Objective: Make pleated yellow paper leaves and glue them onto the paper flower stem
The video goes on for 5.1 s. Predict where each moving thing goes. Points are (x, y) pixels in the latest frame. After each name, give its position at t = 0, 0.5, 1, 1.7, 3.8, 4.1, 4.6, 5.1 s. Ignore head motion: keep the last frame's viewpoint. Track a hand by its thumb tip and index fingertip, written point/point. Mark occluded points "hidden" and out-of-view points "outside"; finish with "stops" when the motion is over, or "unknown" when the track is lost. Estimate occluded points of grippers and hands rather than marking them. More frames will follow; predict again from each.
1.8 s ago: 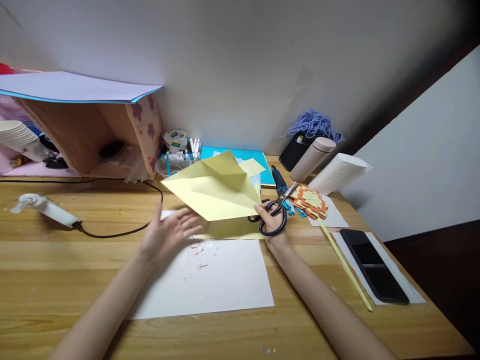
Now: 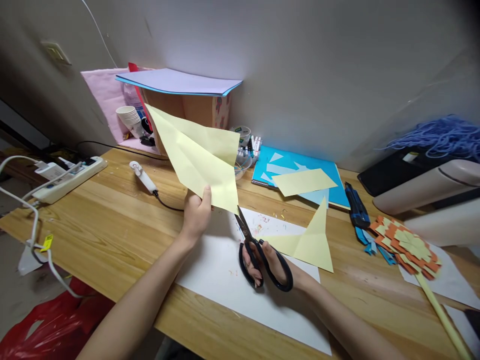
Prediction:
large creased yellow paper sheet: (199, 158) (201, 158) (201, 157) (202, 155) (209, 160) (214, 162) (214, 162) (222, 166)
left hand: (210, 187)/(215, 192) (210, 187)/(212, 204) (210, 187)/(211, 207) (210, 186)/(211, 202) (216, 188)/(220, 199) (220, 191)/(224, 203) (219, 190)/(221, 209) (226, 194)/(230, 204)
right hand: (264, 242)/(248, 264) (266, 242)/(249, 264) (265, 244)/(249, 266) (257, 253)/(249, 267) (257, 254)/(251, 267) (261, 252)/(251, 266) (255, 251)/(253, 265) (268, 247)/(250, 264)

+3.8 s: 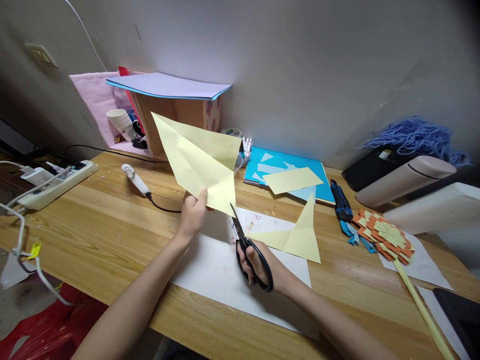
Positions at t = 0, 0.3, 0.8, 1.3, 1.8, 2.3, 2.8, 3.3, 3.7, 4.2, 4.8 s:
large creased yellow paper sheet: (201, 161) (206, 163) (206, 163) (214, 167) (213, 169) (214, 170) (221, 174) (221, 174) (223, 176) (224, 178) (227, 180)
black-handled scissors: (245, 244) (246, 243) (245, 241) (249, 239) (248, 239) (247, 237) (250, 238) stops
left hand: (208, 188)/(213, 199) (212, 191)/(216, 202) (212, 190)/(214, 209) (218, 194)/(222, 203) (219, 194)/(220, 213) (218, 194)/(219, 214) (224, 197)/(224, 214) (224, 198)/(224, 216) (226, 198)/(227, 209) (227, 200)/(226, 214) (229, 202)/(229, 211)
right hand: (247, 249)/(244, 262) (252, 246)/(244, 261) (246, 246)/(245, 260) (258, 241)/(242, 259) (252, 241)/(244, 258) (247, 241)/(245, 257) (253, 236)/(241, 255) (245, 238)/(242, 255) (253, 236)/(242, 255) (245, 236)/(242, 253) (250, 233)/(242, 251)

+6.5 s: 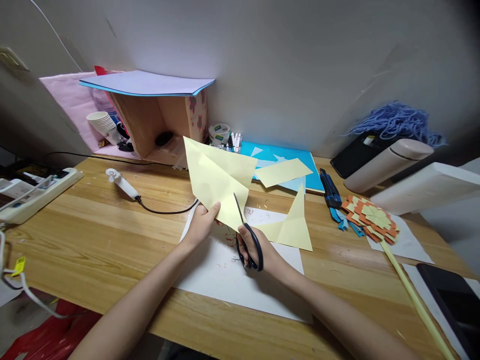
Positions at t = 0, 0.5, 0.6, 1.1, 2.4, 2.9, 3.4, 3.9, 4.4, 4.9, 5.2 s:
large creased yellow paper sheet: (220, 181) (223, 182) (223, 182) (223, 182) (228, 187) (230, 187) (233, 188) stops
black-handled scissors: (245, 228) (246, 228) (246, 228) (246, 227) (248, 225) (249, 223) (250, 222) (251, 221) stops
left hand: (223, 203)/(222, 215) (225, 204)/(224, 215) (225, 203)/(224, 216) (226, 204)/(225, 216) (229, 207)/(227, 220) (231, 209)/(230, 220) (232, 210)/(230, 224) (232, 211)/(231, 225) (234, 211)/(232, 225) stops
right hand: (239, 226)/(238, 245) (241, 224)/(241, 245) (241, 225)/(241, 246) (240, 225)/(239, 246) (244, 223)/(240, 241) (245, 219)/(241, 244) (248, 218)/(232, 238) (249, 217)/(237, 241) (249, 216)/(233, 236) (248, 216)/(240, 239) (249, 215)/(247, 239)

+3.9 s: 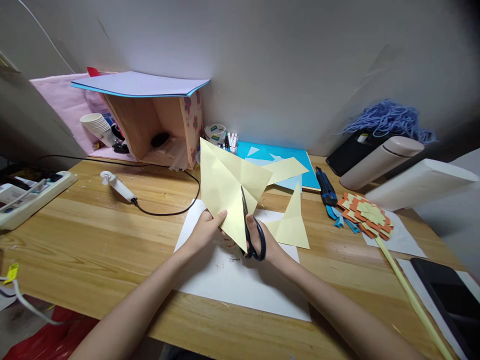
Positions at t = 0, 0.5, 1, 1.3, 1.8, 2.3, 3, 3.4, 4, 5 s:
large creased yellow paper sheet: (231, 188) (231, 188) (232, 188) (232, 189) (223, 185) stops
left hand: (229, 211)/(228, 226) (231, 212)/(229, 225) (233, 212)/(232, 225) (233, 214)/(233, 225) (220, 201)/(218, 199) stops
right hand: (246, 217)/(234, 241) (246, 216)/(230, 236) (245, 216)/(237, 239) (246, 215)/(244, 239) (245, 217)/(241, 235) (251, 213)/(241, 233) (251, 213)/(246, 234) stops

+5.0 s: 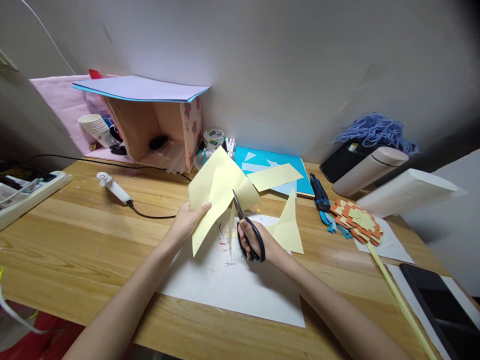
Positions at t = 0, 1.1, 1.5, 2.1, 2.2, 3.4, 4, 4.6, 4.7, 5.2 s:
large creased yellow paper sheet: (217, 190) (222, 193) (222, 193) (224, 195) (223, 195) (226, 197) (228, 198) stops
black-handled scissors: (243, 222) (244, 220) (245, 220) (245, 218) (245, 218) (248, 216) (249, 215) stops
left hand: (214, 204)/(212, 204) (217, 207)/(214, 206) (218, 207)/(215, 206) (219, 209)/(216, 207) (219, 208)/(216, 207) (221, 211)/(220, 209) (223, 212)/(222, 209) (225, 214)/(223, 211) stops
right hand: (240, 220)/(241, 238) (245, 219)/(240, 236) (243, 219)/(241, 236) (244, 217)/(241, 235) (244, 218)/(241, 235) (246, 215)/(243, 232) (247, 213)/(244, 230) (249, 212)/(243, 229) (252, 211)/(244, 228) (253, 210)/(245, 226)

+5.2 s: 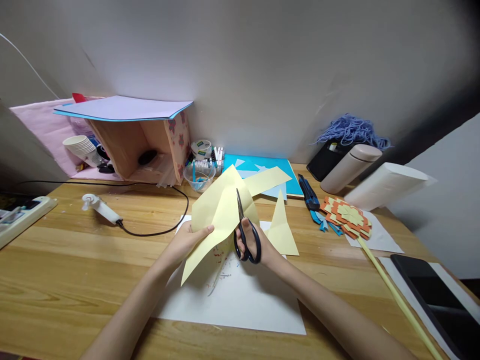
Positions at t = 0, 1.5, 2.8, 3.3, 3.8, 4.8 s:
black-handled scissors: (242, 222) (245, 219) (249, 216) stops
left hand: (216, 227)/(216, 224) (218, 230)/(218, 229) (218, 230)/(218, 229) (218, 232)/(218, 225) (221, 234)/(223, 229) (222, 235)/(222, 230)
right hand: (242, 219)/(237, 236) (244, 213)/(241, 233) (254, 202)/(242, 230) (253, 210)/(246, 238) stops

